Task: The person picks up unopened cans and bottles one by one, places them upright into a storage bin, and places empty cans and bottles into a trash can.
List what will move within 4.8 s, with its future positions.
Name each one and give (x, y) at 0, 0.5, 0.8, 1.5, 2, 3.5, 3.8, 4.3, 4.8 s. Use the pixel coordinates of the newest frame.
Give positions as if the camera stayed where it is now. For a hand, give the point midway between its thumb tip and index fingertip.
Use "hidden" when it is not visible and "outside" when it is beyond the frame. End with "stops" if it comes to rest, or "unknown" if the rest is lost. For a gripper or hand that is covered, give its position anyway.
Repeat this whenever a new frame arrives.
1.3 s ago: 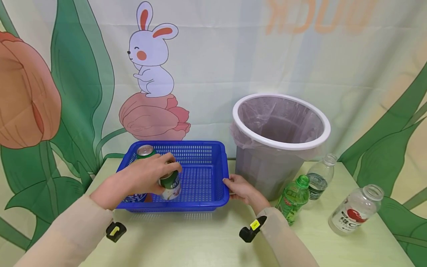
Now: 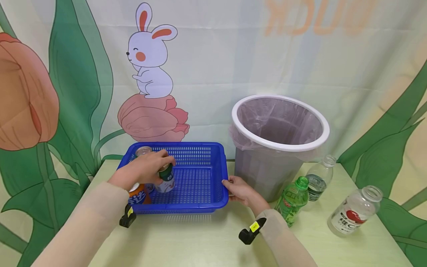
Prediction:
green and white can with gold top: (165, 177) (167, 177) (167, 176) (166, 177) (166, 177) (167, 166) stops
left hand: (170, 170) (173, 169) (173, 170) (172, 170) (173, 169) (172, 155) stops

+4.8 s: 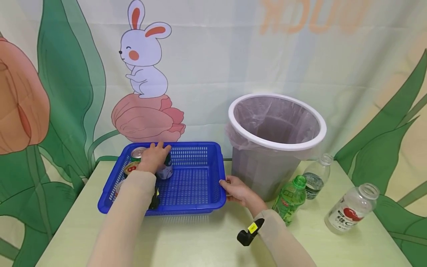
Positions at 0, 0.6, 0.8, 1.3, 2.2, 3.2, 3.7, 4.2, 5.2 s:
left hand: (169, 155) (170, 155) (170, 155) (170, 156) (170, 161) (180, 164) (190, 160) (198, 148) (212, 127)
right hand: (214, 177) (214, 178) (214, 178) (215, 178) (219, 179) (222, 195) (226, 198) (233, 193) (262, 187)

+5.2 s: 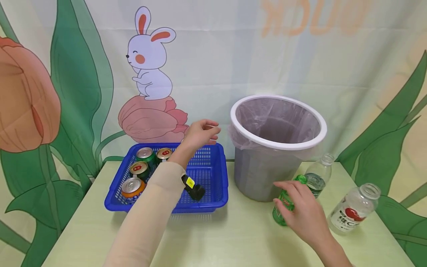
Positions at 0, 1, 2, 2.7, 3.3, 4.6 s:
left hand: (214, 128) (226, 118) stops
right hand: (264, 186) (300, 189) (300, 189) (294, 191) (287, 193) (276, 195)

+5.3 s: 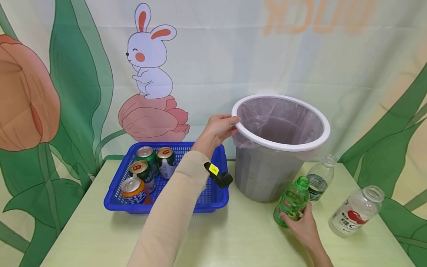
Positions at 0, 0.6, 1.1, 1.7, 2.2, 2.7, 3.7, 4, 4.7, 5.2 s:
green plastic tea bottle: (293, 202) (294, 201) (297, 200) (300, 195) (302, 189) (305, 182) (311, 158) (313, 152) (316, 132) (316, 118)
right hand: (276, 196) (277, 196) (281, 196) (286, 192) (288, 186) (291, 180) (299, 161) (301, 156) (306, 139) (306, 126)

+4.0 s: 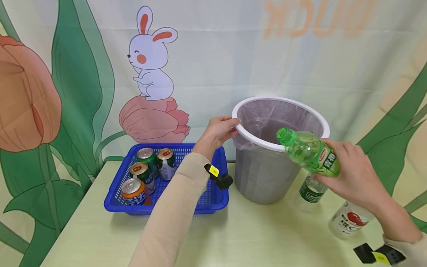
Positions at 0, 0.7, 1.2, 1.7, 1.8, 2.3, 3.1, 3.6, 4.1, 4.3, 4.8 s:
green plastic tea bottle: (313, 154) (316, 134) (316, 121) (305, 109) (304, 107) (298, 103) (287, 102) (283, 107) (279, 109) (278, 110) (255, 132)
right hand: (301, 158) (306, 141) (306, 128) (297, 117) (296, 116) (292, 112) (281, 110) (277, 113) (273, 116) (271, 117) (266, 116)

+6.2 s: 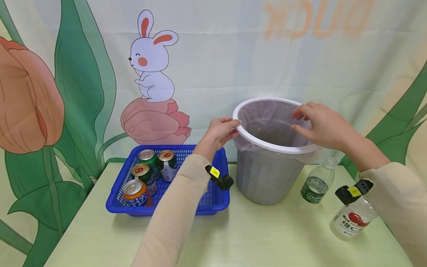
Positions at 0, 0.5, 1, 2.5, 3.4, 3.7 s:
right hand: (279, 126) (283, 135) (290, 146) (317, 186) (346, 206) (349, 207)

